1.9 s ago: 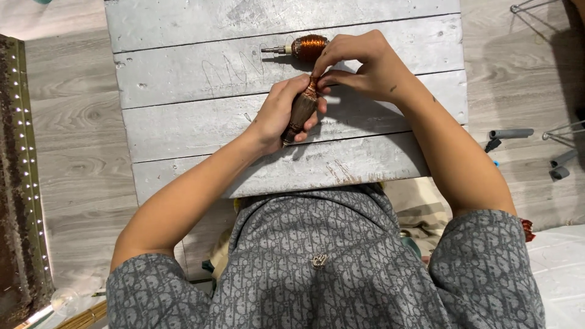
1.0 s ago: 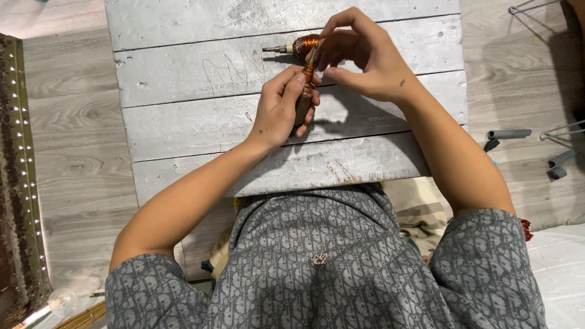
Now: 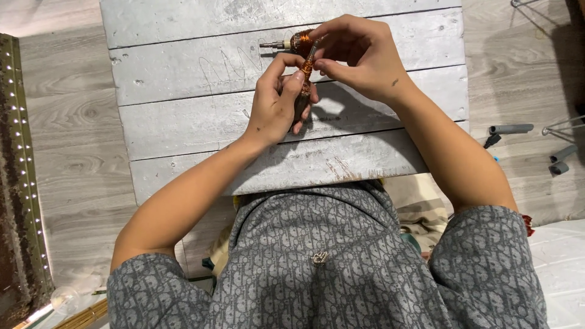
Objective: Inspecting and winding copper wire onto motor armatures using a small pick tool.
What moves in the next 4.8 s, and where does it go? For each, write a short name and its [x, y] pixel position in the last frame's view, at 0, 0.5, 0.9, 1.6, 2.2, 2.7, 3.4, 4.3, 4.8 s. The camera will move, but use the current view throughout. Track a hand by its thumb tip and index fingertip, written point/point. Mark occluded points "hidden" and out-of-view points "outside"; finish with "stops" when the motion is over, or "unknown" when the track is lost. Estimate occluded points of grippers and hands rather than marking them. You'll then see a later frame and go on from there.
grey-brown slotted motor armature: [303, 97] [300, 98] [301, 100] [298, 108] [301, 110] [284, 102] [269, 94] [268, 110] [272, 108]
left hand: [301, 73]/[309, 65] [307, 82]/[304, 59] [311, 82]/[309, 59] [303, 75]/[304, 75] [310, 78]/[312, 80] [304, 76]/[302, 80] [303, 74]/[282, 84] [263, 120]/[263, 79] [164, 179]/[154, 175]
right hand: [316, 69]/[313, 38] [321, 67]/[314, 31] [328, 76]/[335, 31] [323, 84]/[310, 29] [316, 85]/[309, 77] [306, 79]/[305, 59] [298, 64]/[296, 64] [303, 95]/[299, 90] [298, 94]/[294, 86]

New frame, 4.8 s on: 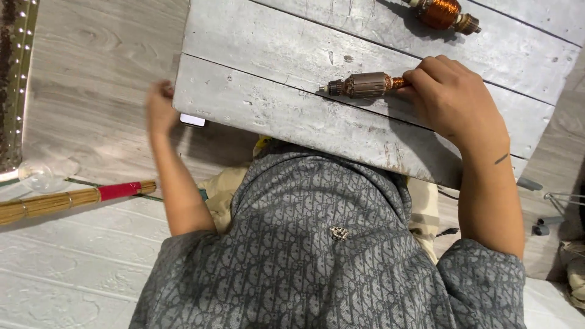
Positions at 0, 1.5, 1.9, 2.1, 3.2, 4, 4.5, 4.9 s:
grey-brown slotted motor armature: [367, 86] [367, 83] [396, 82] [403, 80] [423, 64] [416, 55] [416, 64] [398, 72]
left hand: [181, 93]/[169, 84] [24, 4]/outside [404, 103]/[421, 61] [397, 96]/[403, 61] [419, 83]/[435, 59] [418, 77]/[407, 73] [422, 75]/[415, 88] [413, 63]/[404, 87]
right hand: [407, 86]/[410, 77] [407, 83]/[414, 77] [417, 75]/[429, 82] [426, 76]/[434, 84] [454, 78]/[468, 50] [472, 72]/[473, 52] [456, 75]/[456, 63] [447, 82]/[443, 72]

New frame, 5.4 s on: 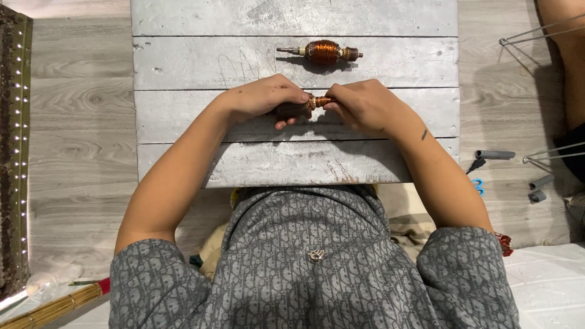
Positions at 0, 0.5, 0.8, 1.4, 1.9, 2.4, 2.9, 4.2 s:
grey-brown slotted motor armature: [294, 107] [293, 106] [295, 106] [300, 99] [303, 99] [295, 102] [284, 98] [296, 92]
left hand: [304, 98]/[311, 114] [304, 97]/[308, 115] [306, 98]/[308, 115] [310, 107]/[305, 117] [313, 103]/[304, 96] [65, 103]/[87, 113] [168, 167]/[153, 165] [296, 122]/[304, 96]
right hand: [330, 102]/[335, 103] [327, 101]/[332, 101] [327, 101]/[332, 100] [328, 98]/[337, 101] [331, 97]/[339, 99] [322, 100]/[328, 96] [305, 97]/[318, 95] [320, 90]/[330, 92]

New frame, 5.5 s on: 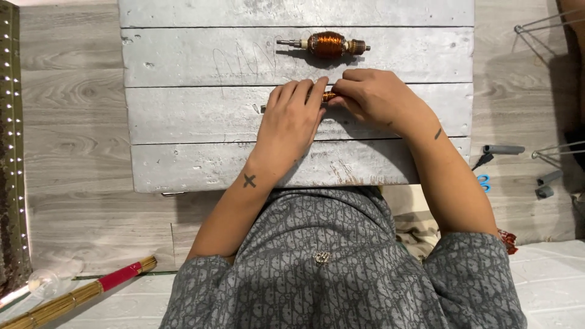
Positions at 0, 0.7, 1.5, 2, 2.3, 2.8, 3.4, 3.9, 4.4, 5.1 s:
grey-brown slotted motor armature: [309, 99] [290, 103] [233, 131] [234, 132] [223, 113] [268, 43] [271, 30] [279, 34] [293, 31] [293, 88]
thin copper wire strand: [240, 61] [240, 61] [213, 67] [271, 71] [294, 72] [302, 36] hidden hidden hidden hidden
left hand: [322, 108]/[326, 76] [302, 108]/[313, 98] [255, 144]/[252, 116] [251, 142]/[240, 119] [234, 126]/[230, 100] [260, 15]/[296, 11] [255, 22]/outside [268, 47]/outside [293, 59]/outside [291, 108]/[303, 88]
right hand: [336, 95]/[343, 95] [336, 124]/[346, 96] [172, 62]/[175, 53] [273, 80]/[271, 77] [296, 81]/[294, 77] [317, 45]/[322, 48] [323, 46]/[319, 45] [297, 72]/[307, 69] [321, 52]/[329, 51] [320, 83]/[331, 78]

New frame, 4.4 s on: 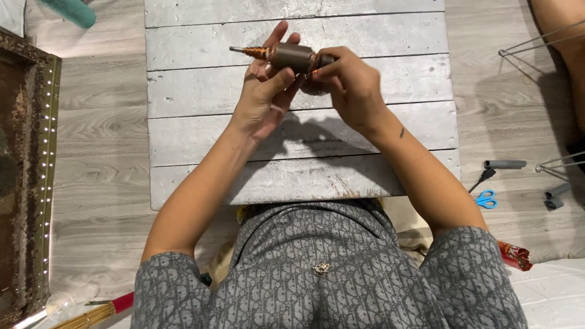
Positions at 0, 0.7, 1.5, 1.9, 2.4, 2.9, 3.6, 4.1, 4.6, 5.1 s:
grey-brown slotted motor armature: [292, 58] [295, 104] [290, 106] [295, 114] [300, 120] [287, 106] [327, 121] [278, 72] [285, 98] [295, 121]
thin copper wire strand: hidden hidden hidden hidden [304, 105] [305, 87] [302, 83] [299, 80] [303, 95] [300, 107]
left hand: [293, 78]/[283, 26] [293, 120]/[304, 105] [294, 129]/[303, 112] [297, 136]/[301, 122] [298, 136]/[299, 127] [285, 124]/[287, 92] [316, 137]/[336, 94] [278, 91]/[281, 40] [278, 104]/[294, 90] [298, 147]/[303, 121]
right hand: [317, 74]/[322, 71] [318, 99]/[326, 93] [309, 99]/[310, 99] [307, 99]/[306, 98] [310, 101]/[309, 95] [318, 79]/[310, 79] [321, 74]/[315, 72] [309, 100]/[295, 94] [317, 88]/[300, 79] [319, 83]/[303, 74]

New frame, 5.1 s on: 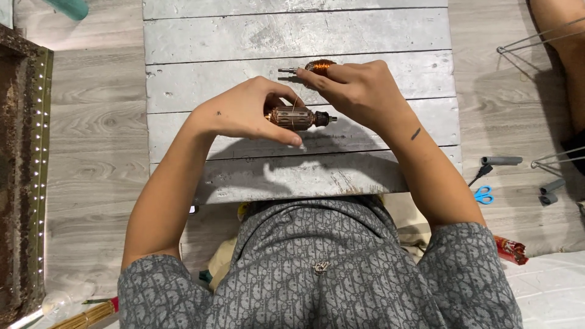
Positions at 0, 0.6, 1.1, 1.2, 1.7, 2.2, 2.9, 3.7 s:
grey-brown slotted motor armature: [292, 118] [293, 111] [307, 119] [312, 122] [265, 66] [282, 105] [299, 122] [287, 108]
thin copper wire strand: [296, 103] [300, 90] [328, 114] [331, 116] [282, 88] [298, 102] [319, 119] [287, 104]
left hand: [295, 144]/[299, 117] [287, 131]/[294, 75] [298, 141]/[309, 101] [303, 143]/[314, 104] [263, 83]/[261, 46] [279, 122]/[282, 84] [297, 128]/[291, 96] [264, 127]/[267, 93]
right hand: [316, 79]/[299, 69] [320, 80]/[302, 68] [321, 83]/[301, 70] [320, 85]/[301, 72] [297, 120]/[286, 109] [314, 99]/[301, 100] [299, 128]/[304, 128] [301, 134]/[300, 136]

